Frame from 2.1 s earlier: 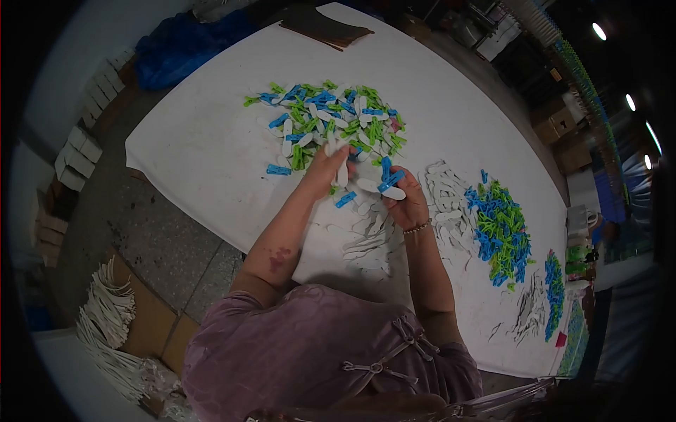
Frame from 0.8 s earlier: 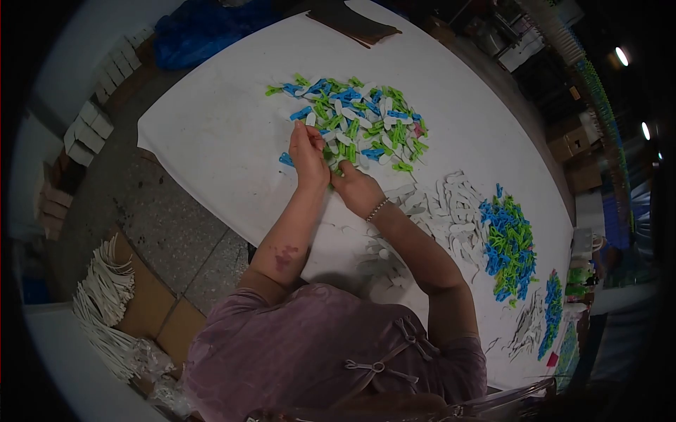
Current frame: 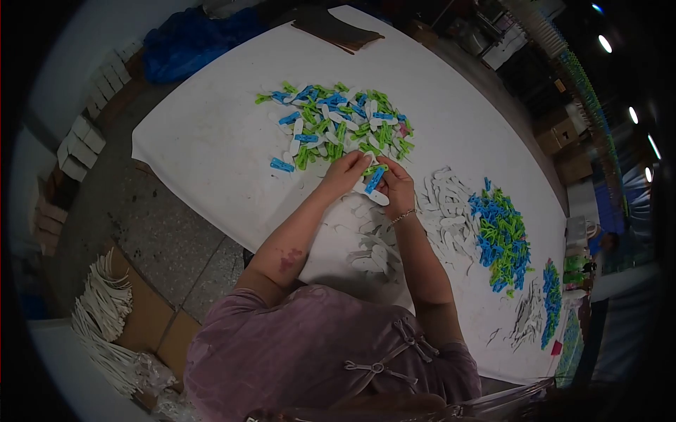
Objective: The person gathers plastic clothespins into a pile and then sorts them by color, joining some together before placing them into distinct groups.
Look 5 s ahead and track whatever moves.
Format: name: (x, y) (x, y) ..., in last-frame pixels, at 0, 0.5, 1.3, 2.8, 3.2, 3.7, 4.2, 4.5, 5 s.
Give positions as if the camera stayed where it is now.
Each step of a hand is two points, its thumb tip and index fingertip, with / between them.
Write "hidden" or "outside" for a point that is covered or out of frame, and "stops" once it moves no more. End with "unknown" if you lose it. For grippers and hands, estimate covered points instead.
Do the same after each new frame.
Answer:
blue and green clothespin bunch: (374, 177) (467, 181) hidden hidden hidden hidden hidden hidden hidden
green clothespin: hidden hidden (353, 187) (353, 187) (377, 187) hidden hidden hidden hidden
bunch of green clothespins: hidden hidden hidden hidden hidden hidden (362, 149) (377, 163) (408, 164)
left hand: (367, 158)/(368, 164) (377, 175)/(366, 184) (314, 129)/(314, 124) (366, 176)/(365, 170) (370, 164)/(371, 158) (332, 129)/(336, 130) (348, 140)/(348, 146) (362, 152)/(356, 153) (369, 156)/(370, 156)
right hand: (382, 169)/(378, 158) (475, 184)/(475, 179) (337, 153)/(330, 145) (371, 162)/(368, 170) (369, 197)/(369, 197) (453, 201)/(458, 190) (365, 156)/(368, 144) (370, 167)/(375, 157) (420, 162)/(412, 158)

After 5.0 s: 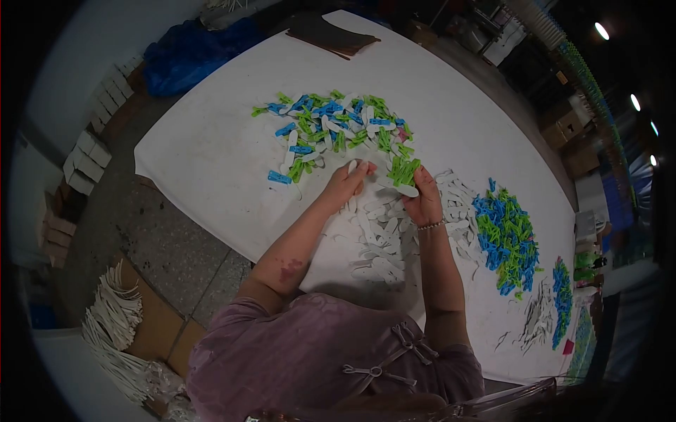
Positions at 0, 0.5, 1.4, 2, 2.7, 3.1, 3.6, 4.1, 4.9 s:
bunch of green clothespins: (404, 171) (392, 192) hidden hidden hidden hidden hidden hidden hidden
green clothespin: hidden hidden (393, 176) (393, 192) (391, 205) (367, 209) (393, 168) (372, 164) hidden
left hand: (364, 165)/(366, 165) (380, 187)/(377, 189) (380, 184)/(380, 178) (378, 177)/(378, 168) (327, 149)/(337, 156) (328, 147)/(341, 153) (336, 149)/(336, 155) (364, 167)/(354, 169) (370, 172)/(367, 166)
right hand: (416, 168)/(408, 165) (392, 178)/(393, 170) (402, 187)/(408, 165) (398, 180)/(391, 180) (397, 195)/(389, 194) (372, 197)/(365, 195) (396, 157)/(395, 159) (360, 163)/(365, 162) (414, 149)/(416, 150)

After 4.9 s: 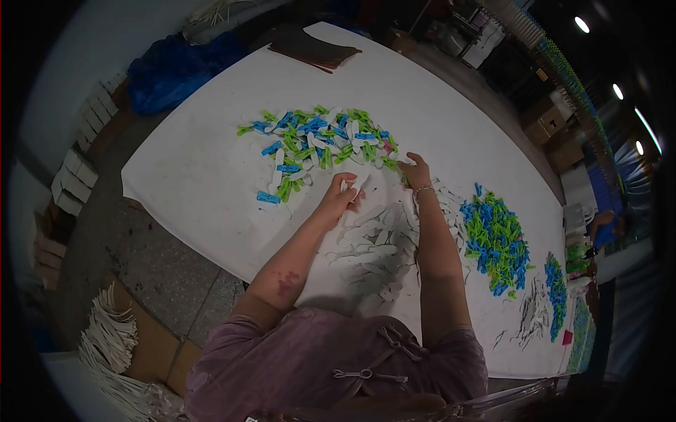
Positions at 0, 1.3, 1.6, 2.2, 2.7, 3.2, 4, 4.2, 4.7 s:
pink clothespin: (388, 148) (388, 148) (385, 152) (375, 170) (351, 207) (390, 191) (491, 225) stops
bunch of green clothespins: hidden hidden hidden hidden hidden hidden hidden (341, 152) (351, 186)
left hand: (358, 188)/(355, 182) (359, 187)/(363, 186) (361, 189)/(362, 189) (355, 184)/(357, 181) (332, 168)/(341, 175) (385, 219)/(374, 206) (333, 178)/(327, 179) (330, 176)/(323, 176) (344, 177)/(339, 179)
right hand: (400, 161)/(402, 161) (391, 150)/(397, 135) (389, 160)/(399, 156) (374, 187)/(378, 181) (359, 224)/(360, 217) (392, 192)/(397, 199) (340, 174)/(352, 143) (336, 164)/(344, 143) (352, 191)/(356, 186)

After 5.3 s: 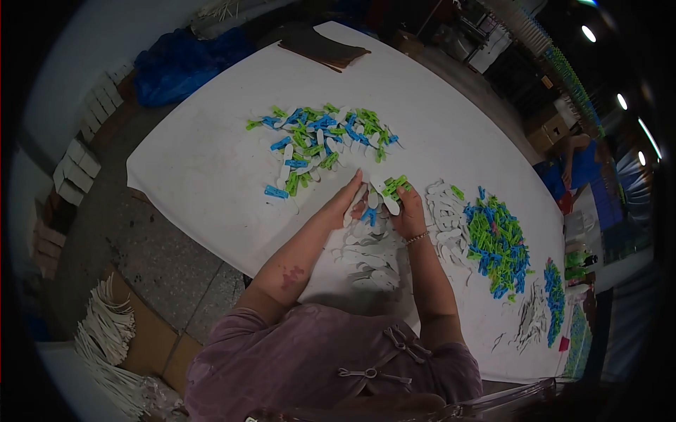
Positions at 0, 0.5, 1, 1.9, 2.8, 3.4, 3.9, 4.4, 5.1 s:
bunch of green clothespins: (395, 187) (380, 197) (399, 194) (414, 227) hidden hidden hidden hidden hidden
blue clothespin: (370, 215) (350, 241) (350, 241) (398, 222) hidden hidden hidden hidden hidden
handful of white strips: (357, 200) (358, 200) (340, 177) (341, 192) (354, 198) (356, 197) (356, 196) (355, 190) (355, 189)
pile of white strips: (446, 217) (446, 217) (446, 217) (446, 217) (446, 217) (446, 217) (502, 217) (483, 243) (435, 248)
green clothespin: (457, 193) (457, 193) (457, 193) (457, 193) (457, 193) (457, 193) (437, 197) (408, 202) (381, 203)
left hand: (362, 175)/(368, 192) (366, 179)/(366, 179) (328, 159)/(333, 160) (354, 171)/(351, 179) (361, 189)/(360, 190) (363, 191)/(362, 192) (363, 191)/(363, 191) (363, 192)/(363, 190) (362, 187)/(365, 180)
right hand: (399, 186)/(392, 183) (375, 188)/(371, 187) (405, 176)/(402, 178) (401, 233)/(407, 230) (485, 225)/(489, 219) (479, 211)/(480, 204) (457, 190)/(459, 182) (433, 199)/(435, 186) (387, 210)/(389, 197)

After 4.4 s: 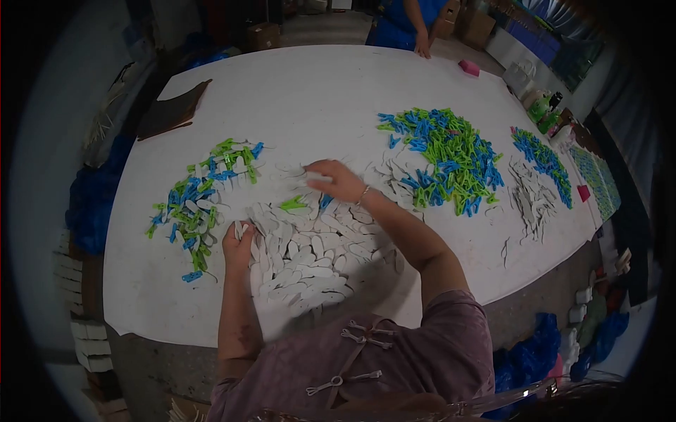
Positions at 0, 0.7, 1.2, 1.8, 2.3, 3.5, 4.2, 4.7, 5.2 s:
pile of white strips: (338, 227) (317, 247) (333, 230) (319, 251) (303, 245) stops
green clothespin: (293, 204) (267, 226) (270, 230) (270, 230) (270, 230) (258, 209) (265, 207) stops
blue clothespin: (192, 276) (192, 276) (192, 276) (192, 276) (192, 276) (215, 289) (225, 259) (235, 253) (236, 255)
left hand: (248, 227)/(249, 224) (242, 225)/(242, 216) (251, 225)/(248, 216) (247, 221)/(248, 215) (219, 254)/(209, 239) (214, 283)/(210, 278) (239, 275)/(229, 268) (190, 258)/(183, 259) (207, 249)/(187, 244)
right hand: (310, 184)/(307, 169) (272, 231)/(275, 212) (394, 158)/(410, 153) (345, 177)/(352, 165) (358, 194)/(363, 187) (258, 205)/(260, 196) (218, 269)/(215, 258) (222, 256)/(220, 248) (219, 253)/(220, 251)

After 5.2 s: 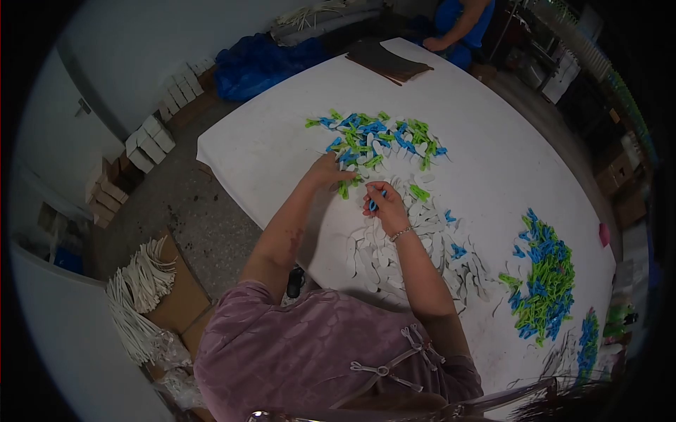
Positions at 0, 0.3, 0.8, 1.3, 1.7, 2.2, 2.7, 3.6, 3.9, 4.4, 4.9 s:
blue clothespin: (375, 202) (378, 200) (380, 199) (378, 218) (381, 217) hidden hidden hidden hidden hidden hidden
green and blue clothespin bunch: (346, 181) (348, 180) (355, 191) (364, 192) (374, 189) (392, 192) (353, 191) (367, 172) (466, 168) (474, 188) (474, 188)
left hand: (352, 176)/(335, 159) (349, 169)/(336, 163) (354, 179)/(354, 175) (355, 169)/(354, 168) (349, 181)/(343, 182) (359, 229)/(350, 228) (316, 191)/(308, 185) (344, 190)/(345, 187) (347, 190)/(345, 190) (339, 150)/(338, 142) (340, 146)/(340, 140)
right hand: (370, 188)/(368, 187) (377, 184)/(372, 185) (372, 184)/(371, 185) (367, 193)/(366, 194) (373, 192)/(373, 190) (392, 183)/(392, 187) (357, 202)/(356, 188) (357, 178)/(360, 178) (458, 155)/(459, 159) (386, 170)/(377, 147) (378, 146)/(376, 138)

